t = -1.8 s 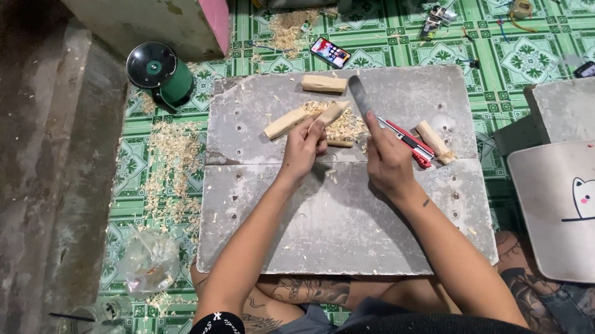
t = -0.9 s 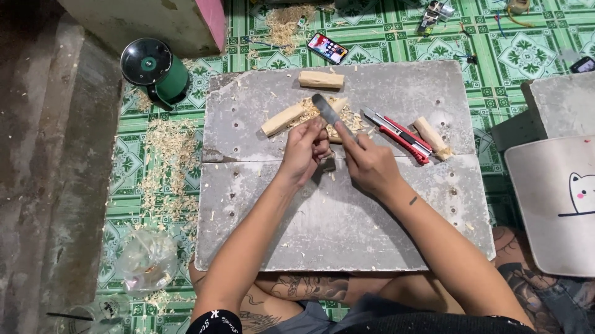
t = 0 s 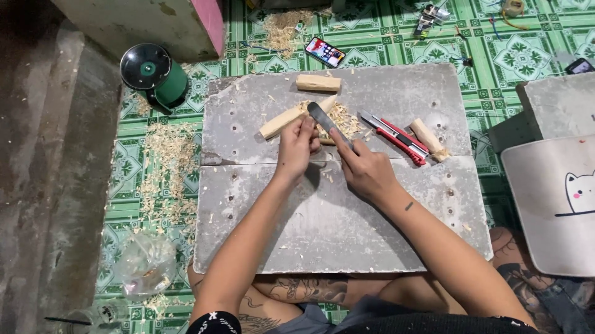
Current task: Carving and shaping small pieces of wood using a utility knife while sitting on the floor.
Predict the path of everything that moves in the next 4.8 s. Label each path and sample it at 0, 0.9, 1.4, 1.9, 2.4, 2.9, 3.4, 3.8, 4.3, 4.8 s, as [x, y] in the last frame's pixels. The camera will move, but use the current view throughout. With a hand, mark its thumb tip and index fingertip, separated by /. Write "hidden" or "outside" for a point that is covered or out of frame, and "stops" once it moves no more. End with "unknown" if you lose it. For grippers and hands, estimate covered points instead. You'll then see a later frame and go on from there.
small tapered carved wood piece: [323, 109] [346, 130] [323, 118] [331, 116] [327, 123] [341, 125] [328, 115] [338, 120] [327, 113] [344, 137]
flat metal file with rounded tip: [328, 124] [331, 114] [334, 112] [351, 100] [345, 109] [328, 120] [328, 125] [327, 115] [358, 95] [358, 108]
left hand: [319, 126]/[324, 137] [331, 132]/[337, 144] [326, 127]/[333, 142] [327, 124]/[331, 136] [323, 124]/[324, 132] [330, 131]/[328, 141] [321, 125]/[317, 136] [327, 129]/[322, 139] [321, 121]/[325, 128] [345, 135]/[343, 137]
right hand: [344, 150]/[329, 129] [344, 147]/[334, 125] [349, 141]/[337, 119] [365, 134]/[356, 111] [358, 139]/[350, 118] [345, 149]/[333, 128] [346, 152]/[331, 130] [344, 148]/[330, 123] [367, 131]/[365, 105] [362, 130]/[369, 125]

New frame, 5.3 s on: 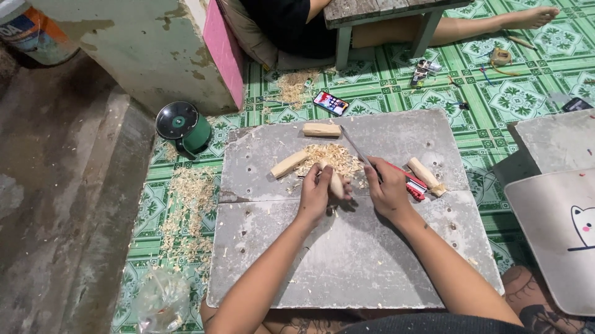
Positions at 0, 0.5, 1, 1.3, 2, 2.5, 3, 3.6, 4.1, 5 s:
small tapered carved wood piece: [334, 181] [331, 177] [334, 173] [333, 176] [333, 178] [353, 196] [349, 239] stops
flat metal file with rounded tip: [356, 148] [353, 149] [344, 153] [338, 157] [337, 161] [361, 164] [363, 243] [352, 231] [350, 225] [354, 225]
left hand: [327, 167]/[332, 173] [344, 178]/[343, 169] [343, 176]/[342, 171] [343, 175]/[345, 168] [340, 182]/[342, 172] [353, 199]/[355, 191] [346, 250]/[343, 235] [349, 249]/[342, 238] stops
right hand: [365, 166]/[361, 162] [364, 166]/[361, 154] [355, 174]/[352, 155] [352, 179]/[347, 162] [354, 181]/[346, 165] [380, 195]/[371, 175] [378, 273]/[368, 253] [362, 262]/[355, 241] [360, 258]/[354, 235] [363, 259]/[358, 235]

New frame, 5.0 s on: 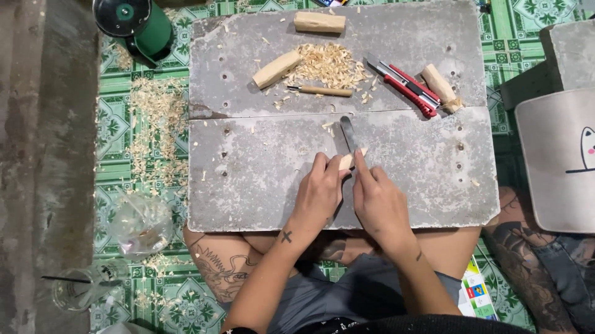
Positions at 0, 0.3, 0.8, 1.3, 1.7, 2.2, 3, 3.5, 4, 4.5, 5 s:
flat metal file with rounded tip: [352, 143] [353, 142] [348, 136] [345, 134] [349, 146] [350, 142] [358, 156] [358, 146] [354, 141] [361, 156] [358, 156]
left hand: [347, 169]/[339, 160] [347, 169]/[339, 161] [345, 167]/[338, 160] [343, 166]/[339, 153] [339, 167]/[340, 153] [339, 168]/[340, 155] [342, 172]/[346, 162] [343, 172]/[346, 160] [332, 172]/[346, 158] [340, 173]/[344, 159] [343, 173]/[344, 160]
right hand: [360, 180]/[356, 154] [358, 179]/[355, 153] [355, 173]/[351, 147] [355, 166]/[349, 142] [355, 180]/[351, 153] [358, 178]/[352, 151] [363, 188]/[358, 162] [365, 177]/[360, 153] [360, 175]/[355, 146] [365, 190]/[361, 164] [365, 185]/[360, 160]

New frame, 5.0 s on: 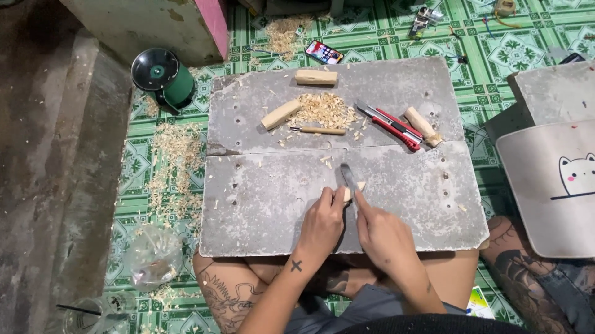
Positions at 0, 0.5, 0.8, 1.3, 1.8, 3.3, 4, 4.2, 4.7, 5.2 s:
flat metal file with rounded tip: [352, 186] [353, 176] [348, 177] [349, 177] [347, 174] [402, 189] [357, 191] [357, 190] [353, 176] [354, 174]
right hand: [359, 211]/[355, 189] [358, 204]/[355, 183] [354, 204]/[350, 184] [356, 207]/[351, 185] [354, 203]/[349, 181] [414, 225]/[414, 198] [371, 223]/[363, 202] [367, 221]/[360, 199] [362, 209]/[355, 187] [363, 202]/[356, 183]

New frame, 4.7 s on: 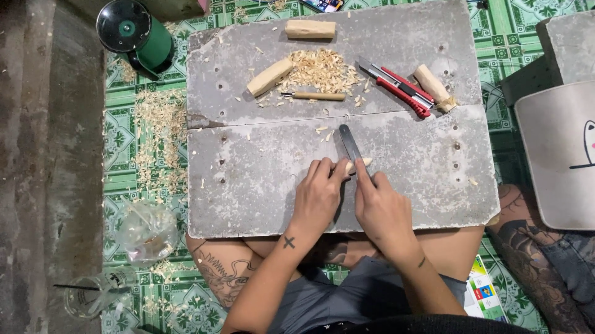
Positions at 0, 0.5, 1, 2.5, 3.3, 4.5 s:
flat metal file with rounded tip: [353, 150] [354, 148] [353, 148] [353, 150] [353, 146] [410, 175]
right hand: [362, 187]/[356, 163] [364, 180]/[356, 158] [362, 182]/[357, 157] [359, 182]/[355, 159] [360, 180]/[357, 157] [417, 215]/[418, 189]

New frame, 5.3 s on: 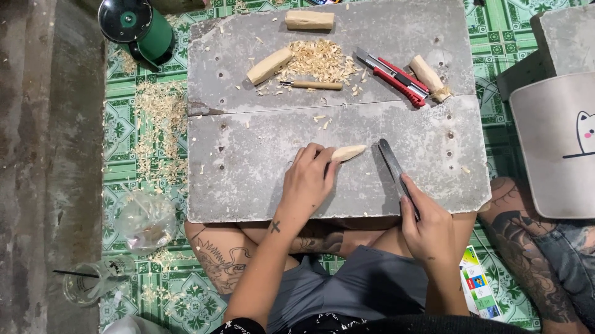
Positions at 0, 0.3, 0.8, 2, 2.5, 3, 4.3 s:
small tapered carved wood piece: [347, 153] [343, 154] [346, 155] [336, 161] [341, 164] [351, 157] [349, 154]
flat metal file with rounded tip: [395, 168] [395, 166] [380, 162] [358, 157] [348, 152] [362, 148] [358, 151]
left hand: [337, 164]/[334, 153] [332, 168]/[326, 145] [347, 172]/[342, 147] [328, 153]/[343, 149] [342, 157]/[353, 138] [356, 160]/[362, 141] [349, 162]/[344, 150]
right hand: [405, 199]/[403, 177] [405, 196]/[402, 173] [390, 198]/[386, 173] [376, 198]/[369, 172] [356, 193]/[352, 168] [362, 194]/[361, 169] [367, 186]/[363, 162]

